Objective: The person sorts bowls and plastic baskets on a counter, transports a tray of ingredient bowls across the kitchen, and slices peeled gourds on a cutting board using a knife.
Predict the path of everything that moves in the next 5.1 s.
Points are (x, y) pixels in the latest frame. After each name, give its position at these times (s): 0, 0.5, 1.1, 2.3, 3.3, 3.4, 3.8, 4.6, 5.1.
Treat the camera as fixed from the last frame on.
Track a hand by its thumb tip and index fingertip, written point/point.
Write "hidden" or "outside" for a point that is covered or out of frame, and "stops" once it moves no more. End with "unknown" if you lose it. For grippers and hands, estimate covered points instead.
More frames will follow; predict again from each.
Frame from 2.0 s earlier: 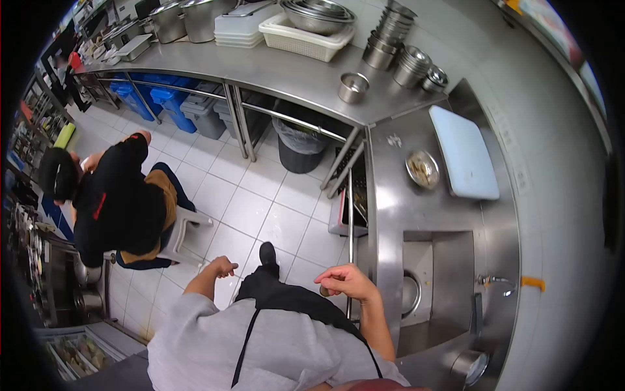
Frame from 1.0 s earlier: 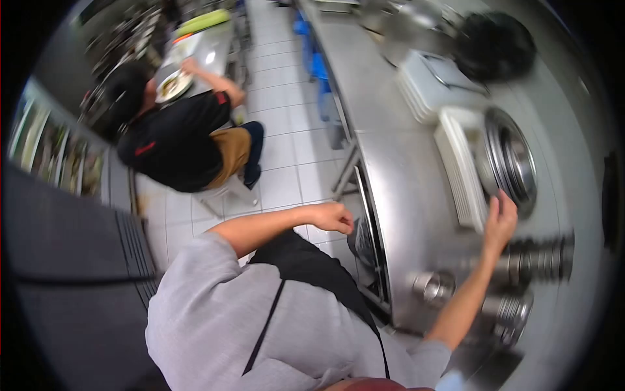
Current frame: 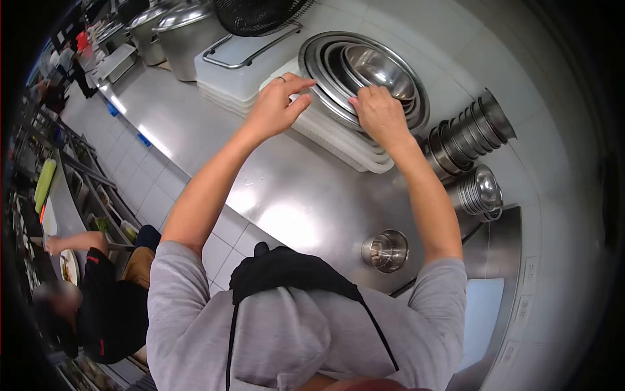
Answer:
stack of nested steel bowls: (364, 80) (364, 80) (364, 80) (367, 82) (365, 84) (365, 85) (362, 84) (256, 165) (244, 176)
left hand: (309, 97)/(313, 84) (315, 91)/(309, 70) (290, 89)/(293, 86) (312, 60)/(301, 50) (259, 92)/(266, 90) (261, 85)/(268, 84) (308, 52)/(313, 58) (166, 192)/(177, 176) (178, 202)/(179, 188)
right hand: (353, 102)/(365, 102) (354, 115)/(358, 109) (407, 162)/(408, 162) (403, 138)/(414, 126) (404, 129)/(422, 125) (410, 126)/(416, 130) (405, 111)/(404, 105) (327, 199)/(339, 157) (338, 169)/(333, 163)

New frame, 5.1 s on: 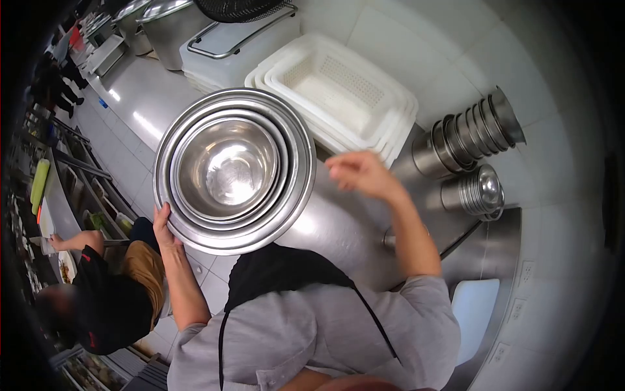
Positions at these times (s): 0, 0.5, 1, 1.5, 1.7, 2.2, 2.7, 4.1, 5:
translucent white plastic basket: (337, 90) (334, 92) (333, 93) (373, 67) (425, 55) (463, 68) hidden hidden hidden
white perforated plastic basket: hidden hidden hidden (330, 99) (337, 91) (347, 84) (346, 78) (321, 96) (433, 198)
white perforated plastic basket: hidden hidden hidden hidden hidden (342, 125) (354, 132) (318, 168) (331, 131)
left hand: (165, 204)/(167, 189) (164, 206)/(168, 192) (160, 197)/(160, 176) (299, 101)/(300, 85) (318, 121)/(314, 111) (329, 98)/(329, 81) (323, 98)/(316, 74) (260, 162)/(229, 113) (282, 95)/(290, 79)
right hand: (331, 170)/(326, 162) (387, 84)/(387, 77) (382, 88)/(389, 81) (420, 43)/(423, 35) (487, 53)/(492, 45) (518, 86)/(523, 81) (396, 75)/(394, 73) (399, 100)/(402, 92) (492, 224)/(496, 220)

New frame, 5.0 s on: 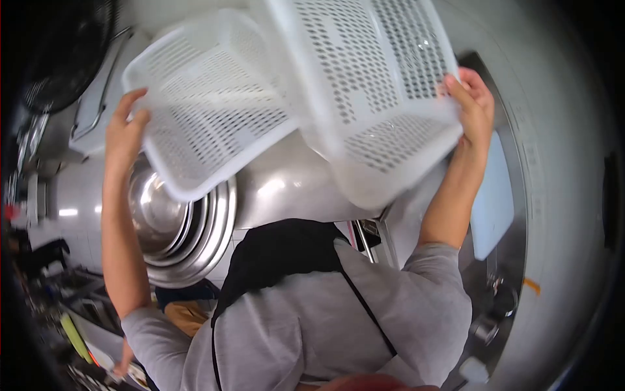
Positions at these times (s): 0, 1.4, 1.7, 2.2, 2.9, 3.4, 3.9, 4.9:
stack of nested steel bowls: (176, 223) (176, 223) (176, 223) (176, 223) (166, 201) (156, 181) (213, 33) (202, 51)
translucent white plastic basket: hidden (256, 49) outside outside (190, 71) stops
white perforated plastic basket: (366, 88) (442, 123) (442, 123) (442, 123) (442, 123) (442, 123) (442, 123) hidden
white perforated plastic basket: (210, 103) (150, 95) (154, 85) (200, 49) (204, 104) hidden hidden hidden
left hand: (145, 114)/(146, 94) (94, 142)/(104, 119) (81, 146)/(90, 120) (183, 64)/(186, 64) (120, 252)/(124, 240) (94, 237)/(97, 219) (148, 53)/(145, 47) unknown
right hand: (446, 77)/(449, 71) (251, 78)/(244, 73) outside outside (205, 147)/(208, 140) (222, 97)/(212, 106) (288, 7)/(299, 7) unknown

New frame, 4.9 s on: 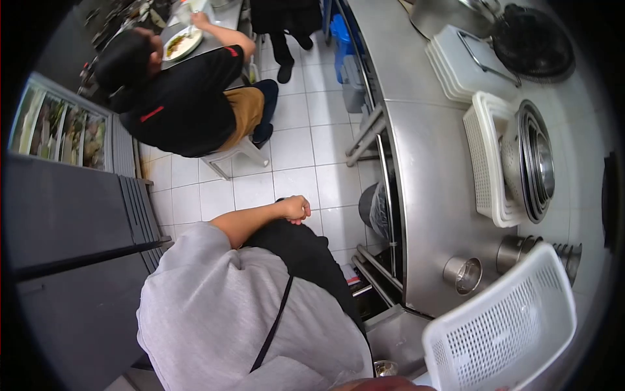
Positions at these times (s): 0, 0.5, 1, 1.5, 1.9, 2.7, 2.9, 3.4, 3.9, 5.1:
white perforated plastic basket: hidden (275, 231) (139, 188) (131, 142) (123, 108) (186, 19) (216, 10) (221, 6) outside outside

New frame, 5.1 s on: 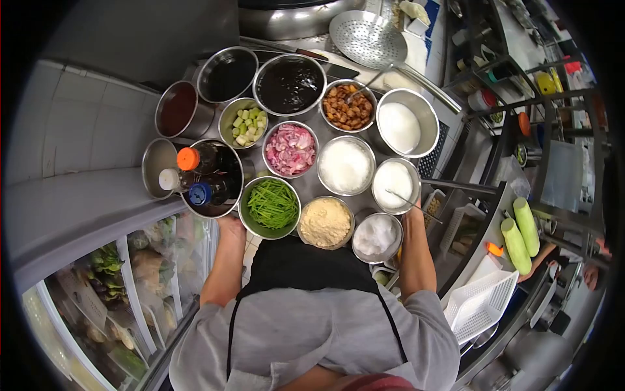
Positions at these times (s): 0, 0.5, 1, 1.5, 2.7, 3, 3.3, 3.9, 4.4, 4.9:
steel cart with ingredient bowls: (293, 152) (290, 151) (289, 150) (317, 159) (379, 195) hidden hidden hidden hidden hidden
left hand: (208, 192)/(225, 180) (209, 194)/(223, 183) (209, 194)/(223, 183) (237, 213)/(250, 198) (342, 213)/(337, 210) (395, 203)/(391, 200) (470, 232)/(470, 232) (511, 256)/(508, 260) (500, 249)/(492, 252) (507, 248)/(500, 252)
right hand: (409, 174)/(398, 166) (410, 176)/(398, 167) (394, 182)/(395, 166) (406, 166)/(385, 163) (421, 196)/(413, 202) (500, 250)/(489, 254) (516, 283)/(505, 283) (494, 301)/(493, 299) (479, 311)/(479, 307) (479, 281)/(475, 277)

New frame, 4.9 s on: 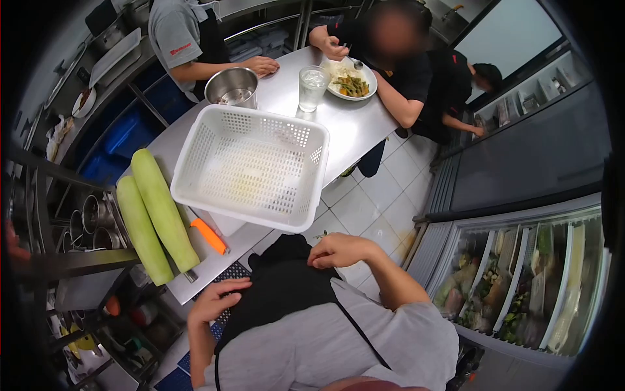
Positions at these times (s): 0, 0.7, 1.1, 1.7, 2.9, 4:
orange-handled knife: (198, 225) (198, 225) (198, 225) (198, 225) (223, 221) (250, 213)
left hand: (239, 296)/(247, 284) outside/(147, 385) outside/(180, 379) (64, 294)/(53, 275) (185, 281)/(174, 275) (212, 228)/(214, 221)
right hand: (314, 264)/(314, 265) (324, 380)/(320, 329) (272, 349)/(260, 319) (195, 264)/(194, 255) (245, 250)/(239, 233) (274, 243)/(275, 229)

